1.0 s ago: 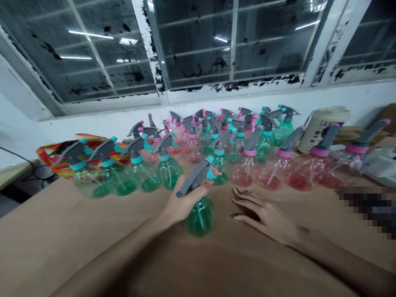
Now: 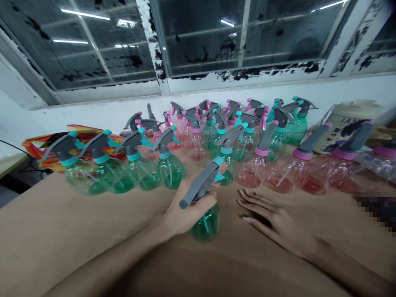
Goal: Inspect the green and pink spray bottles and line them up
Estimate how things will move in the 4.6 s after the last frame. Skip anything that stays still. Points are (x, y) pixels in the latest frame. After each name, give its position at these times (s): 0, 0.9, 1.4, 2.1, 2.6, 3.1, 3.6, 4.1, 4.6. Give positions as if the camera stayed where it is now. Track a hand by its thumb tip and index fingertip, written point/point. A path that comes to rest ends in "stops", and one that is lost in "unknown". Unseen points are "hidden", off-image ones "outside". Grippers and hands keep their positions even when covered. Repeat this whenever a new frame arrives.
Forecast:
left hand: (216, 193)/(221, 182) (216, 191)/(220, 186) (213, 192)/(221, 191) (217, 192)/(221, 187) (214, 191)/(222, 180) (212, 193)/(218, 187) (217, 191)/(223, 179) (217, 188)/(221, 184) (215, 191)/(209, 194)

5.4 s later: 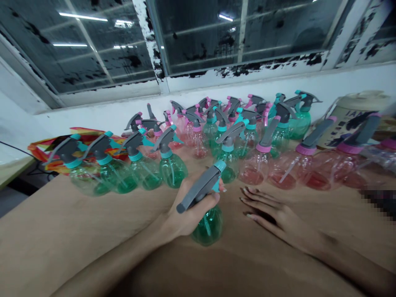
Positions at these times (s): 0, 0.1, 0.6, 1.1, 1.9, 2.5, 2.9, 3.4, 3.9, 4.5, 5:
green spray bottle with grey and teal trigger: (205, 213) (205, 212) (207, 213) (204, 211) (200, 169) (198, 157) stops
green spray bottle with grey and teal trigger: (227, 157) (227, 157) (227, 157) (227, 157) (227, 157) (227, 157) (227, 157) (228, 162) (228, 203) (219, 227) (222, 200)
left hand: (217, 193)/(225, 190) (218, 192)/(225, 187) (224, 189)/(218, 185) (212, 209)/(204, 181) (181, 222)/(184, 214) (181, 222)/(185, 214) (179, 218)/(184, 210) (180, 210)/(182, 205) (227, 209)/(217, 178) (230, 207)/(239, 177) (229, 186)/(242, 161)
right hand: (253, 218)/(241, 199) (253, 218)/(241, 199) (240, 231)/(234, 203) (199, 233)/(211, 198) (197, 178)/(206, 161) (206, 175)/(215, 155) (222, 162)/(238, 146) (222, 164)/(233, 158) (225, 214)/(231, 193) (241, 239)/(234, 203) (261, 219)/(250, 207)

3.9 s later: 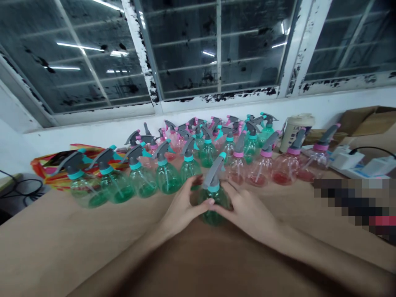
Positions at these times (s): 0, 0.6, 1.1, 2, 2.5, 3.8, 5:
green spray bottle with grey and teal trigger: (213, 196) (206, 211) (208, 192) stops
left hand: (212, 200)/(204, 178) (213, 195)/(219, 173) (213, 182)/(221, 163) (213, 184)/(218, 176) (213, 183)/(219, 171) (211, 182)/(212, 179) (211, 181)/(213, 178)
right hand: (211, 203)/(216, 190) (225, 223)/(219, 198) (243, 213)/(234, 204) (238, 205)/(229, 193) (237, 207)/(228, 200) stops

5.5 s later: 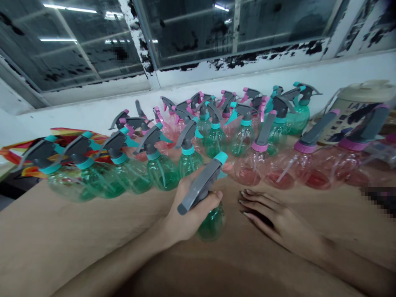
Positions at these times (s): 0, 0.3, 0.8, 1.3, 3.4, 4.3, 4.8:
green spray bottle with grey and teal trigger: (208, 208) (208, 208) (206, 209) (207, 208) (210, 208) (225, 165) (222, 160)
left hand: (221, 192)/(226, 181) (222, 191)/(228, 174) (217, 192)/(222, 188) (214, 190)/(217, 189) (226, 192)/(217, 174) (239, 146)/(233, 144) (226, 152)/(213, 131)
right hand: (251, 217)/(239, 205) (251, 217)/(239, 205) (251, 217)/(239, 205) (252, 217)/(239, 204) (252, 216)/(239, 205) (231, 183)/(238, 167) (223, 177)/(235, 158)

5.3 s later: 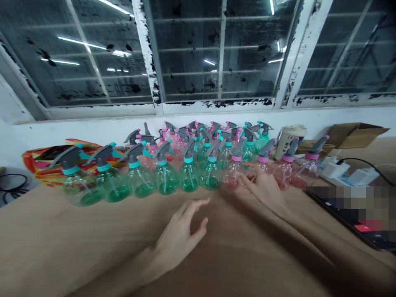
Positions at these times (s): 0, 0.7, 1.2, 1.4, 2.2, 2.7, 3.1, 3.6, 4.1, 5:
pink spray bottle with grey and pink trigger: (235, 167) (235, 182) (208, 220) (204, 213) (198, 200) stops
left hand: (203, 220)/(210, 204) (209, 222)/(212, 209) (223, 198)/(223, 180) (208, 195)/(215, 179) (206, 184)/(212, 183) (206, 187)/(213, 177) (207, 188)/(213, 177) (207, 189)/(212, 180) (207, 184)/(209, 187) (206, 185)/(207, 184)
right hand: (239, 173)/(244, 166) (233, 182)/(246, 183) (194, 239)/(211, 211) (197, 235)/(207, 204) (232, 212)/(226, 197) stops

